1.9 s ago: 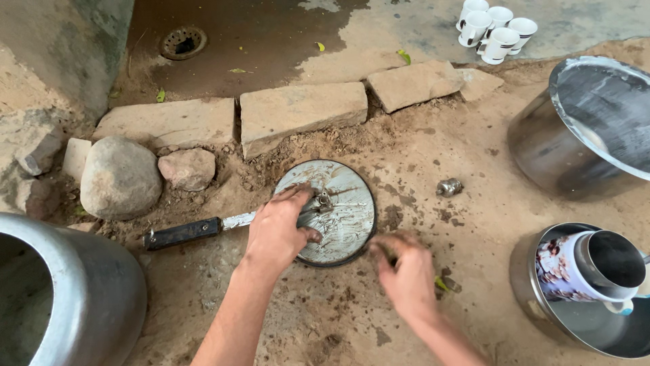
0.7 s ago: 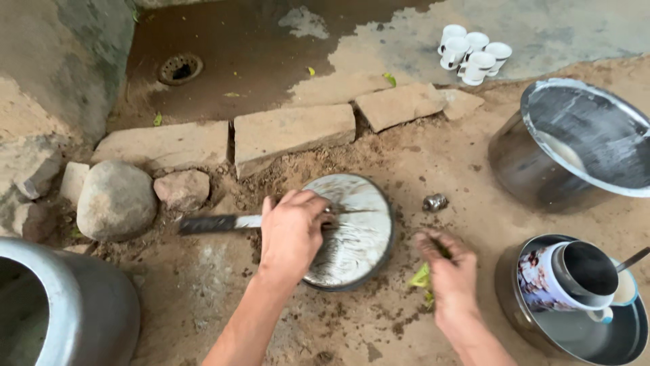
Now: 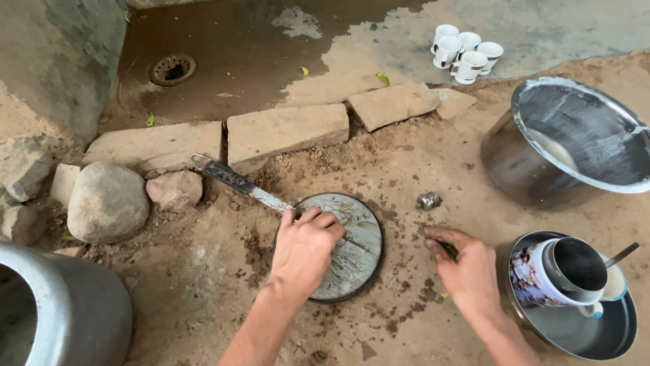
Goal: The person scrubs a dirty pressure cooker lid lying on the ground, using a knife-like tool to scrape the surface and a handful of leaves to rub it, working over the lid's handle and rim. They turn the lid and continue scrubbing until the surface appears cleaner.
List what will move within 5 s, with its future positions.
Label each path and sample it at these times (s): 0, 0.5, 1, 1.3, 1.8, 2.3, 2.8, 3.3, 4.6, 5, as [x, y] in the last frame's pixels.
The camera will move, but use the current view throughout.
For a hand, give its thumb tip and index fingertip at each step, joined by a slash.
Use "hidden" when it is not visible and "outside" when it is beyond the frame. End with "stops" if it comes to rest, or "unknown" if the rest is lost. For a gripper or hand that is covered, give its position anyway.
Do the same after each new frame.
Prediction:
round metal pressure cooker lid with black handle: [329, 246] [331, 244] [333, 245] [333, 245] [333, 245] [331, 244] [333, 245] [332, 243] [334, 240] [279, 235]
handful of green leaves: [448, 252] [475, 251] [414, 268] [421, 260] [415, 241] [415, 238] [416, 234] [410, 304] [398, 256] [411, 268]
left hand: [322, 245]/[336, 239] [329, 242]/[339, 230] [377, 240]/[381, 218] [362, 230]/[362, 225] [275, 235]/[262, 219] [316, 244]/[333, 225] [323, 241]/[331, 226] [326, 239]/[331, 223] [273, 175]/[281, 174] [336, 167]/[342, 152]
right hand: [432, 247]/[429, 233] [425, 232]/[412, 221] [394, 240]/[390, 228] [401, 233]/[398, 216] [398, 229]/[391, 221] [394, 234]/[386, 226] [391, 232]/[389, 222] [373, 291]/[372, 283] [388, 221]/[390, 221] [391, 237]/[386, 233]

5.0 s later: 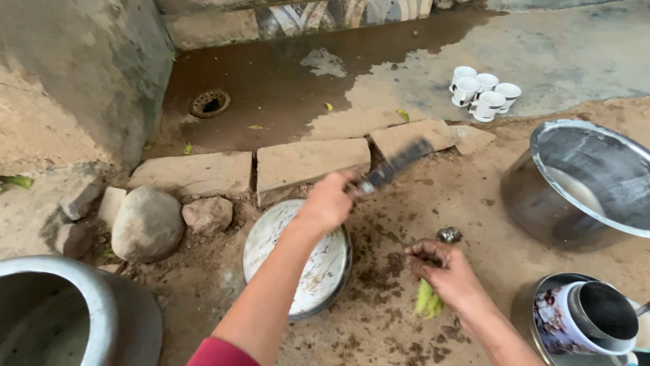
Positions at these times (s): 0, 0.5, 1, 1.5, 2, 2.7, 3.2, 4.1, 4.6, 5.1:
round metal pressure cooker lid with black handle: [299, 256] [305, 250] [308, 246] [307, 245] [309, 246] [305, 247] [309, 246] [303, 245] stops
handful of green leaves: [428, 295] [465, 268] [400, 257] [420, 279] [397, 280] [384, 295] [414, 269] stops
left hand: [355, 192]/[360, 178] [340, 224]/[351, 203] [311, 263]/[306, 222] [310, 262]/[305, 221] [304, 268]/[304, 230] [279, 265]/[293, 229] [277, 271]/[289, 245] [262, 256]/[282, 228] [276, 257]/[288, 228] [304, 259]/[293, 222]
right hand: [408, 263]/[402, 258] [407, 265]/[400, 253] [367, 244]/[366, 236] [370, 270]/[364, 260] [366, 274]/[363, 264] [353, 283]/[343, 267] [310, 311]/[323, 258] [255, 328]/[270, 277] [290, 306]/[325, 258] [342, 254]/[360, 230]

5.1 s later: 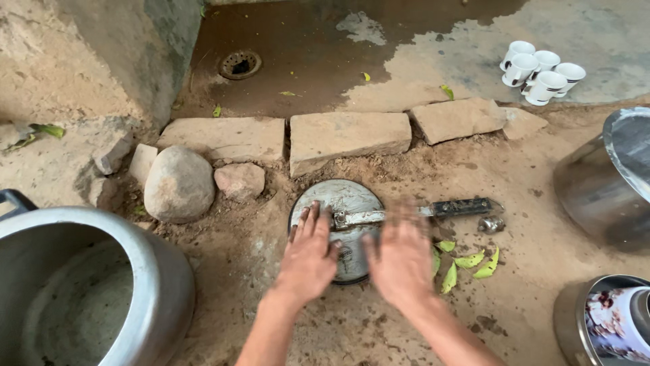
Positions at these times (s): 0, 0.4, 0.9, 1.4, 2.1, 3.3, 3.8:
round metal pressure cooker lid with black handle: [338, 229] [337, 230] [339, 229] [337, 225] [344, 236] [350, 209] [347, 205]
left hand: [335, 240]/[325, 201] [332, 248]/[317, 206] [338, 244]/[321, 208] [344, 241]/[320, 206] [351, 226]/[309, 195] [345, 208]/[338, 180] [350, 226]/[335, 195]
right hand: [374, 237]/[394, 213] [382, 233]/[407, 202] [367, 267]/[375, 231] [353, 281]/[379, 229] [387, 235]/[396, 221] [351, 279]/[353, 231] [362, 206]/[367, 165]

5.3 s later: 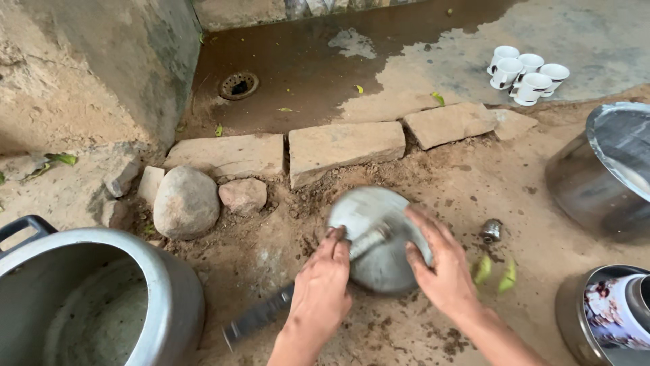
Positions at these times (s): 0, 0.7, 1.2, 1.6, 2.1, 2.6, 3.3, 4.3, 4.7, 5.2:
round metal pressure cooker lid with black handle: [378, 239] [393, 276] [397, 279] [394, 283] [396, 284] [394, 289] stops
handful of green leaves: [492, 272] [492, 272] [492, 272] [492, 272] [492, 272] [492, 272] [492, 272] [487, 275] [494, 245] [449, 258]
left hand: [333, 287]/[339, 243] [400, 307]/[383, 221] [389, 338]/[380, 234] [397, 317]/[375, 230] [387, 347]/[380, 238] [390, 325]/[363, 244] [386, 342]/[370, 240] [368, 290]/[386, 274] [369, 254]/[395, 232] [397, 235]/[415, 216]
right hand: [410, 249]/[410, 214] [405, 264]/[407, 224] [402, 313]/[403, 233] [385, 289]/[401, 224] [408, 352]/[401, 240] [400, 325]/[428, 261] [387, 310]/[399, 236] [491, 263]/[485, 242] [502, 250]/[477, 226] [428, 229]/[422, 227]

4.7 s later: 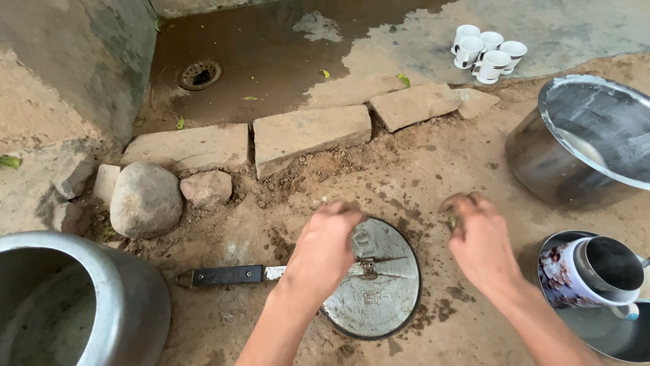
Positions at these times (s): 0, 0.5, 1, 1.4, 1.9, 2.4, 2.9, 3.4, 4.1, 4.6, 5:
round metal pressure cooker lid with black handle: [365, 277] [365, 277] [365, 277] [365, 277] [369, 255] [371, 254] [370, 263] [371, 265] [382, 218] [346, 189] [347, 191]
handful of green leaves: [453, 222] [405, 236] [386, 199] [424, 178] [374, 174] [358, 158] [328, 178] [323, 182] [388, 129] [391, 191] [379, 225]
left hand: [336, 239]/[361, 215] [362, 219]/[379, 199] [354, 170]/[357, 158] [368, 167]/[365, 155] [291, 248]/[288, 227] [276, 262]/[291, 234] [277, 258]/[293, 236] [281, 258]/[293, 234] [290, 240]/[294, 228] [316, 266]/[303, 228] [329, 241]/[326, 197]
right hand: [465, 228]/[442, 206] [393, 211]/[389, 210] [384, 180]/[384, 183] [390, 168]/[384, 161] [369, 193]/[367, 186] [358, 200]/[348, 190] [330, 225]/[318, 223] [338, 220]/[331, 225] [386, 146]/[379, 139] [379, 209]/[373, 201] [367, 247]/[365, 236]

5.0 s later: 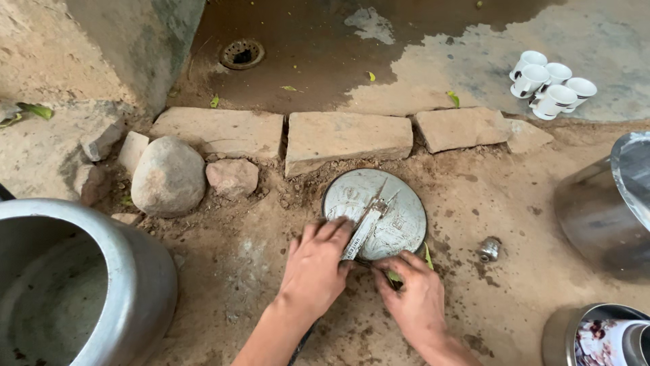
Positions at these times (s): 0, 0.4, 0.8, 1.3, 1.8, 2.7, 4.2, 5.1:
handful of green leaves: [406, 270] [428, 268] [417, 273] [427, 263] [421, 261] [440, 247] [427, 265] [427, 265]
left hand: [343, 265]/[349, 217] [347, 262]/[356, 219] [345, 261]/[355, 220] [340, 286]/[326, 263] [319, 281]/[312, 257] [319, 280]/[316, 259] [328, 274]/[344, 236] [328, 275]/[347, 232]
right hand: [381, 277]/[381, 265] [417, 262]/[417, 255] [392, 270]/[390, 257] [414, 262]/[413, 252] [410, 250]/[403, 239] [419, 265]/[386, 235] [378, 288]/[361, 273] [372, 288]/[367, 270]

